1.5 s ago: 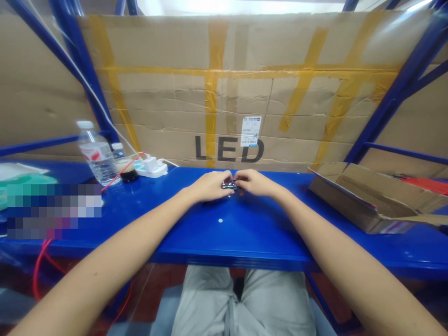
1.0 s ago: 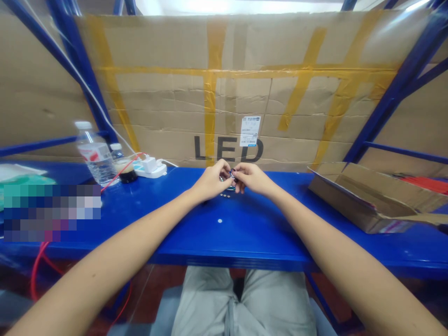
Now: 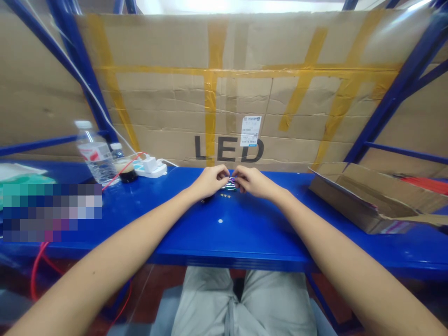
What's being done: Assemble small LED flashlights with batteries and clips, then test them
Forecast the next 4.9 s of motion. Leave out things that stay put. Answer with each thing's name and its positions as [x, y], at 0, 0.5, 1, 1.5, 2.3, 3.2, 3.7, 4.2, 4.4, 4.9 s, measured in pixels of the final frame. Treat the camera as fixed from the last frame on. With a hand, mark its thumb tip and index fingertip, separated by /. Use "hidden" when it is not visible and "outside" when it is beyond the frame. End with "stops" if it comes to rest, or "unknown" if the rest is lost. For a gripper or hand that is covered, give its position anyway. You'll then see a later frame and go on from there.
small black flashlight with clip: [231, 177] [228, 180] [228, 183] [228, 182] [232, 185] [240, 204] [239, 202] stops
small green flashlight: hidden hidden hidden hidden hidden hidden [219, 186] [222, 184] [222, 183] [227, 180]
left hand: [227, 180]/[230, 179] [224, 186]/[227, 187] [226, 187]/[227, 190] [227, 186]/[229, 189] [220, 185]/[221, 183] [238, 194]/[239, 194] [210, 195]/[209, 192] [220, 184]/[219, 186] [220, 187]/[219, 189] [226, 182]/[226, 182]
right hand: [239, 180]/[235, 181] [236, 186]/[231, 190] [235, 189]/[229, 194] [235, 189]/[226, 192] [235, 188]/[231, 191] [241, 205]/[248, 202] [241, 209]/[248, 203] [239, 189]/[246, 191] [240, 179]/[243, 185] [238, 179]/[237, 177]

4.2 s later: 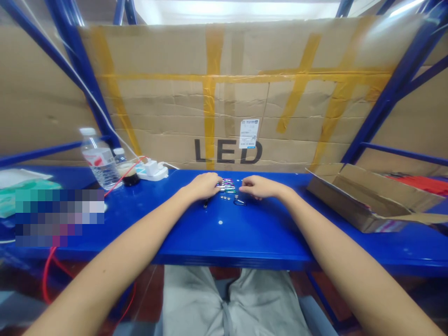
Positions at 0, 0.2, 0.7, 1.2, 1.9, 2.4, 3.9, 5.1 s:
small green flashlight: [222, 186] [222, 185] [227, 182] [234, 180] [239, 180] [242, 180] hidden [241, 182]
left hand: [220, 186]/[219, 188] [219, 189]/[219, 191] [225, 184]/[225, 184] [229, 182]/[230, 181] [223, 182]/[228, 182] [224, 189]/[227, 194] [216, 184]/[217, 186] [219, 199]/[214, 191]
right hand: [238, 191]/[245, 192] [239, 181]/[242, 186] [237, 181]/[236, 179] [228, 188]/[234, 185] [235, 183]/[241, 189] [238, 184]/[243, 189] [228, 189]/[224, 191] [237, 184]/[238, 189]

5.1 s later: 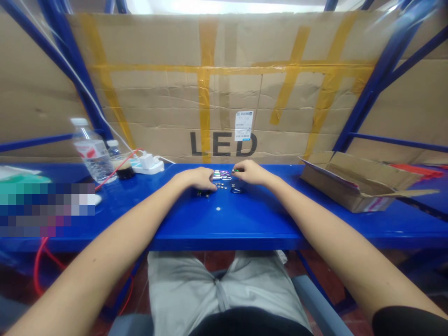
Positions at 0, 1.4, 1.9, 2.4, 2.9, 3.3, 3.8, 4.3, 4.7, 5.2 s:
small green flashlight: [238, 171] [237, 171] [237, 171] [236, 172] [234, 169] [233, 172] [229, 165] stops
left hand: [216, 188]/[211, 182] [221, 182]/[227, 186] [227, 185]/[229, 188] [225, 186]/[224, 189] [229, 173]/[233, 170] [231, 174]/[233, 172] [227, 167]/[227, 166] [226, 167]/[227, 167] [228, 166]/[230, 165] [230, 161]/[231, 161]

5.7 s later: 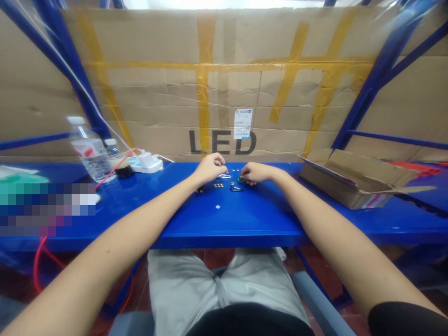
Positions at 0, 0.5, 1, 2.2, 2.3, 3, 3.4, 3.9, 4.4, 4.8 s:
small pink flashlight: hidden hidden hidden hidden hidden hidden [219, 173] [217, 173] [228, 167] [232, 163]
left hand: [227, 170]/[224, 166] [226, 179]/[228, 176] [225, 180]/[230, 178] [228, 184]/[232, 185] [229, 184]/[233, 185] [235, 181]/[235, 184] [215, 171]/[219, 173] [212, 179]/[214, 180] [227, 167]/[225, 165] [226, 164]/[222, 173]
right hand: [244, 180]/[244, 183] [242, 185]/[244, 185] [243, 185]/[244, 186] [246, 187]/[245, 187] [246, 187]/[245, 188] [248, 190]/[248, 189] [246, 187]/[246, 186] [240, 169]/[237, 171] [225, 169]/[228, 171] [230, 165]/[234, 168]

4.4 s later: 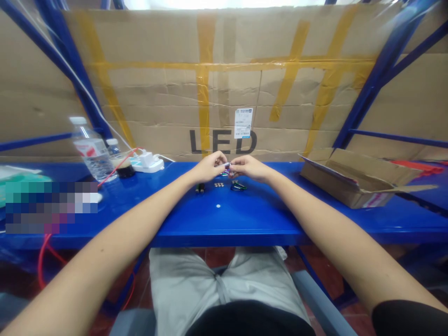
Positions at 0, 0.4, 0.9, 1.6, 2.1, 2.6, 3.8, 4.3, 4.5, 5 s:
left hand: [228, 167]/[226, 164] [226, 164]/[223, 172] [220, 176]/[222, 176] [215, 179]/[220, 182] [212, 179]/[218, 183] [211, 179]/[218, 182] [209, 177]/[216, 177] [212, 178]/[214, 179] [211, 180]/[214, 182] [199, 170]/[199, 170]
right hand: [226, 169]/[228, 170] [231, 165]/[235, 167] [232, 165]/[238, 167] [233, 166]/[237, 170] stops

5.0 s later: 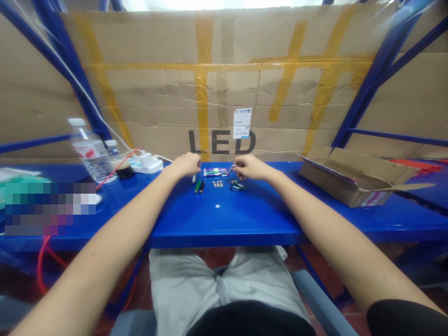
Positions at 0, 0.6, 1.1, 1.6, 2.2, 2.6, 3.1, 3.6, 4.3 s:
small pink flashlight: [234, 166] [234, 166] [233, 166] [228, 165] [225, 164] [226, 165] [226, 165] [228, 166] [233, 163]
left hand: [198, 170]/[198, 170] [209, 183]/[199, 184] [210, 178]/[201, 176] [227, 167]/[226, 167] [223, 164]/[224, 164] [222, 165]/[225, 165] [224, 168]/[225, 167] [225, 170]/[226, 167] [222, 168]/[228, 164]
right hand: [233, 169]/[237, 172] [233, 170]/[236, 172] [230, 170]/[235, 173] [225, 166]/[231, 171] [226, 170]/[218, 162] [226, 168]/[218, 165] [228, 169]/[223, 169] [228, 169]/[224, 167] [232, 165]/[229, 163]

